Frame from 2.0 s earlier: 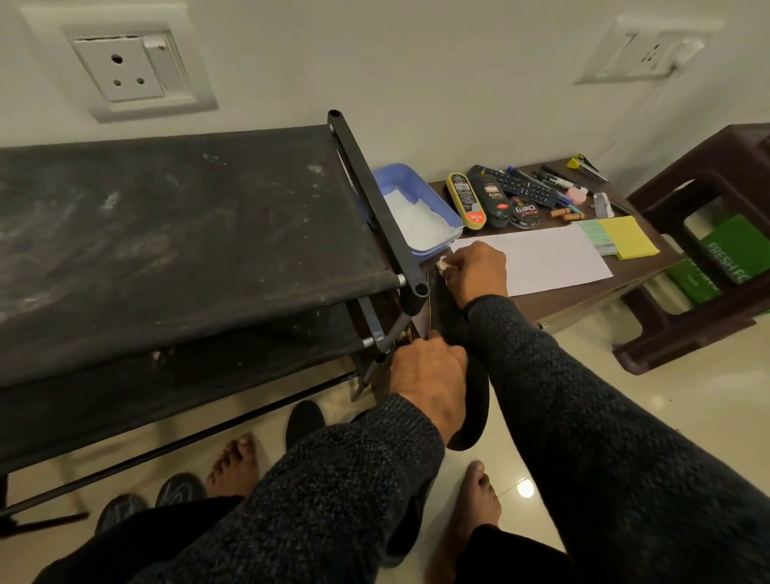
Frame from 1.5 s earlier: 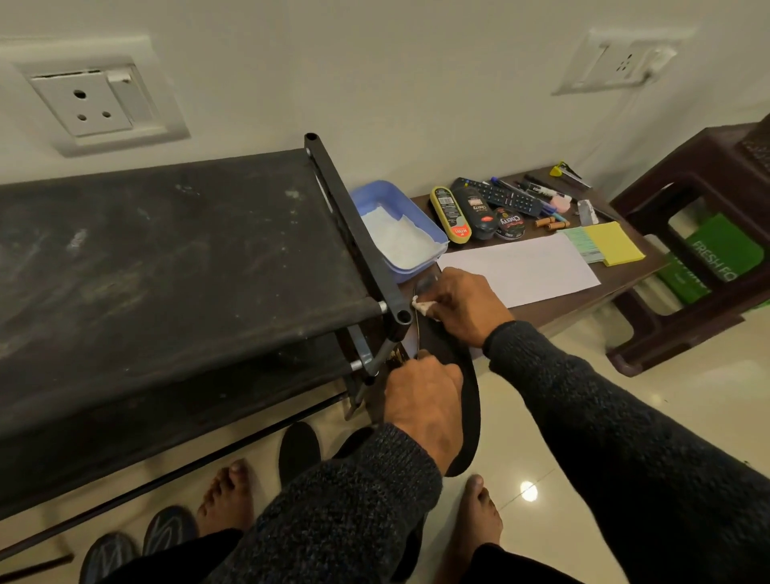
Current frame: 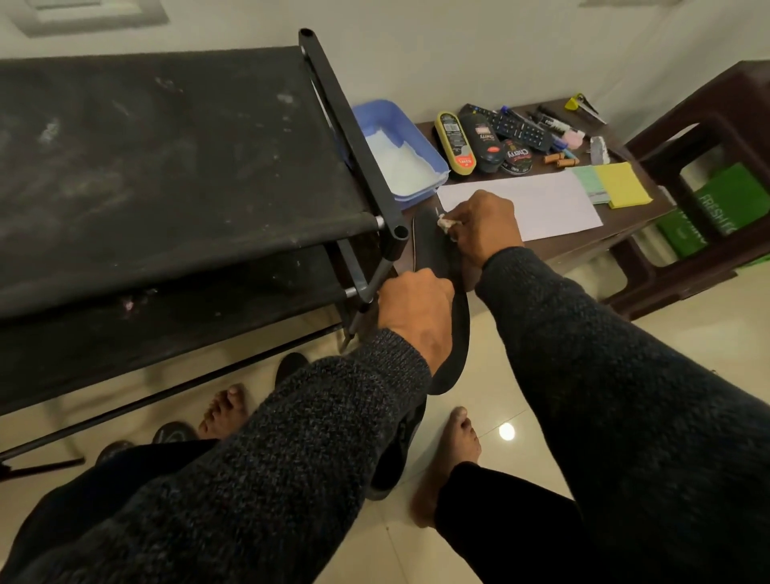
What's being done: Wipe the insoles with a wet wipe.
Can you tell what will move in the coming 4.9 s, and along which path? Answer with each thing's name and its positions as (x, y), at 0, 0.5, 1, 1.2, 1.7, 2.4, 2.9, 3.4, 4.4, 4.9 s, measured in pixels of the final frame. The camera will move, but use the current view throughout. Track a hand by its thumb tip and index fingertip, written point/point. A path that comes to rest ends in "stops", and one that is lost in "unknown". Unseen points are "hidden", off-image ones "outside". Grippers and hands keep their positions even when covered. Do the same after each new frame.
white wet wipe: (445, 224) (450, 260) (435, 221) (433, 209) (433, 199) (416, 229) (444, 219) (445, 216) (446, 231) (444, 239)
plain black insole: (443, 283) (448, 292) (446, 287) (446, 288) (449, 294) (452, 305) (446, 285) (444, 282) (449, 290) (446, 292)
right hand: (454, 226)/(446, 216) (457, 262)/(451, 254) (443, 228)/(438, 213) (436, 211)/(434, 204) (429, 194)/(435, 196) (415, 232)/(412, 226) (450, 220)/(449, 214) (452, 218)/(450, 211) (451, 236)/(451, 226) (449, 242)/(449, 235)

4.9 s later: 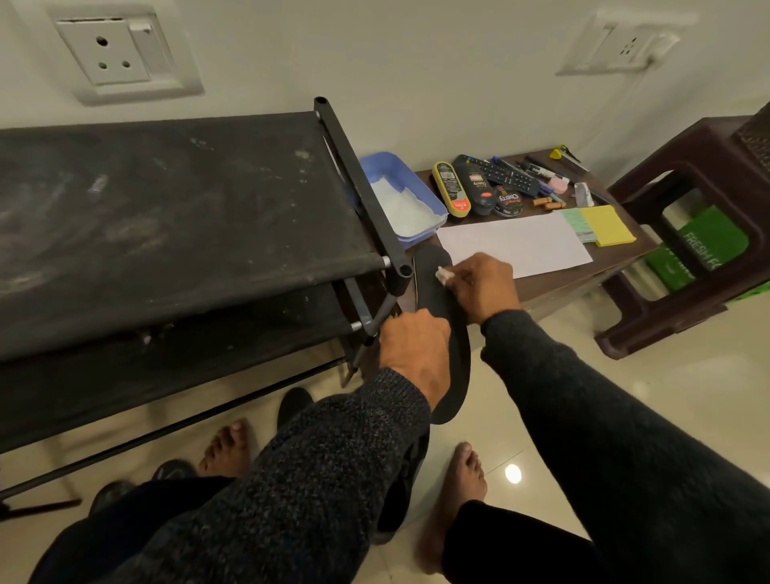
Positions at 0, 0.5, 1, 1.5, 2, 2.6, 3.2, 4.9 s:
white wet wipe: (444, 276) (429, 309) (421, 256) (428, 292) (417, 398) (501, 319) (408, 582) (313, 485)
plain black insole: (448, 325) (448, 337) (449, 339) (440, 340) (442, 336) (455, 367) outside (237, 508)
left hand: (424, 354)/(430, 336) (420, 359)/(435, 328) (422, 361)/(436, 323) (415, 396)/(414, 393) (417, 414)/(414, 411) (418, 409)/(413, 402) (237, 581)/(214, 582) (259, 479)/(251, 470)
right hand: (449, 278)/(449, 272) (434, 314)/(430, 308) (430, 260)/(428, 250) (435, 298)/(433, 287) (423, 403)/(413, 400) (500, 330)/(502, 315) (439, 565)/(394, 544) (315, 495)/(321, 462)

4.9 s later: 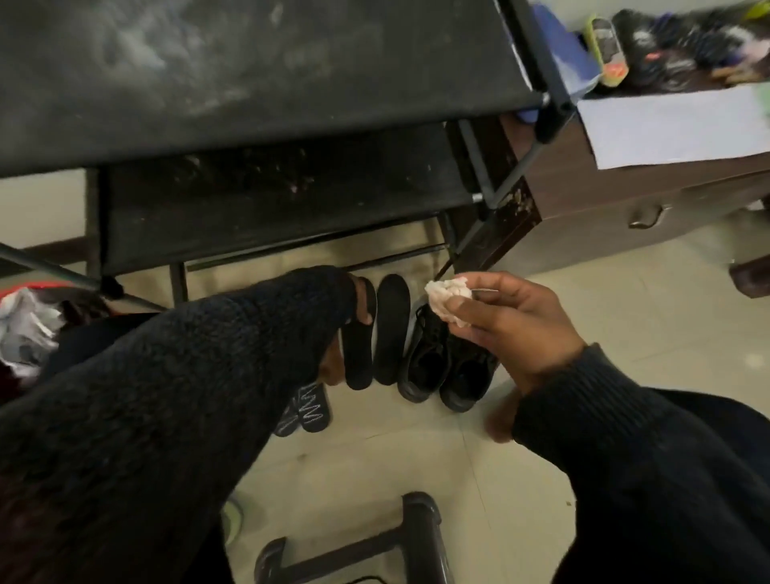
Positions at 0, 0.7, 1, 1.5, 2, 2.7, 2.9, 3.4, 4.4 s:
white wet wipe: (448, 297) outside (318, 468) (367, 452) (394, 428) (368, 432) (365, 450) (382, 443) (390, 480)
plain black insole: (357, 341) (292, 509) stops
left hand: (376, 321)/(368, 316) outside (247, 495)/(269, 455) (322, 439)/(331, 418) (356, 440)/(352, 419) (294, 418)/(311, 395) (298, 419)/(312, 398) (298, 420)/(309, 396) (329, 426)/(364, 421)
right hand: (450, 302)/(454, 283) outside/(393, 563) (402, 470)/(393, 430) (403, 448)/(438, 457) (420, 453)/(427, 444) (452, 432)/(443, 410) (400, 459)/(428, 410) (464, 406)/(461, 401) (423, 454)/(407, 440)

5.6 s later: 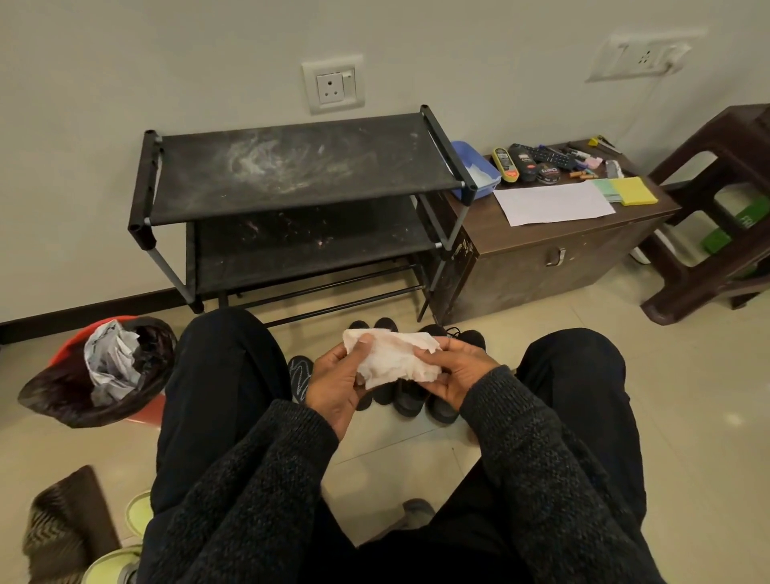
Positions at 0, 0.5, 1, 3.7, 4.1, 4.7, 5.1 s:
white wet wipe: (392, 356) (407, 371) (396, 384) (387, 367) (385, 349) (428, 293) (501, 289)
black insole with white scribbles: (300, 377) (300, 377) (300, 377) hidden (314, 351) (368, 338) (484, 384)
left hand: (367, 340)/(372, 335) (402, 360)/(396, 342) (381, 360)/(382, 349) unknown
right hand: (416, 357)/(416, 347) (410, 367)/(406, 353) (392, 383)/(396, 369) (387, 369)/(390, 364) (383, 352)/(384, 349) (422, 301)/(431, 290) (494, 299)/(500, 284)

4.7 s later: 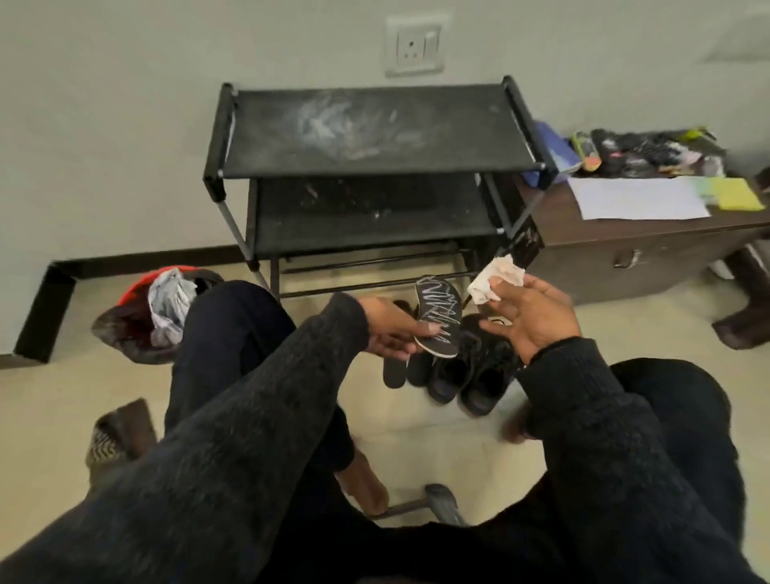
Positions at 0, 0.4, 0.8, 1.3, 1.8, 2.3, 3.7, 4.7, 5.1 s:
white wet wipe: (494, 278) (587, 283) (650, 259) (634, 234) (594, 210) (583, 212) (580, 209) (561, 216) (559, 214)
black insole with white scribbles: (438, 315) (554, 343) (632, 306) (622, 247) (574, 225) (563, 219) stops
left hand: (438, 330)/(427, 338) (534, 359)/(511, 353) (579, 303)/(564, 322) (568, 234)/(564, 236) (566, 241)/(565, 223) (558, 241)/(560, 222) (552, 255)/(545, 218) (552, 247)/(552, 229) (549, 248)/(545, 223)
right hand: (487, 286)/(498, 275) (577, 292)/(586, 276) (640, 266)/(664, 252) (629, 237)/(645, 228) (593, 209)/(603, 199) (572, 208)/(580, 210) (585, 211)/(576, 204) (568, 219)/(567, 224) (572, 217)/(565, 216)

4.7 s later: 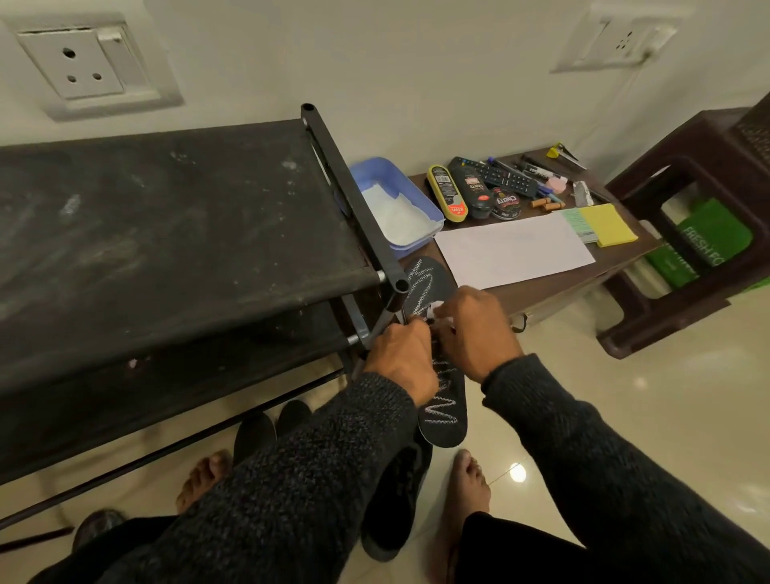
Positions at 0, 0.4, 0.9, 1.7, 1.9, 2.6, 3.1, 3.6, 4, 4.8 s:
white wet wipe: (434, 309) (432, 299) (423, 303) (408, 311) (407, 307) (407, 301) (431, 273) (427, 292) (414, 309) (470, 297)
left hand: (429, 371)/(424, 338) (426, 372)/(414, 325) (427, 372)/(423, 340) (429, 374)/(414, 319) (426, 374)/(419, 330) (432, 372)/(421, 333) (430, 369)/(422, 327) (431, 372)/(422, 329) (429, 372)/(420, 323) (430, 354)/(409, 333)
right hand: (444, 315)/(444, 320) (448, 303)/(440, 300) (426, 285)/(421, 282) (423, 310)/(414, 308) (419, 301)/(413, 302) (416, 302)/(407, 300) (443, 275)/(439, 272) (442, 294)/(434, 289) (432, 317)/(422, 314) (474, 301)/(475, 280)

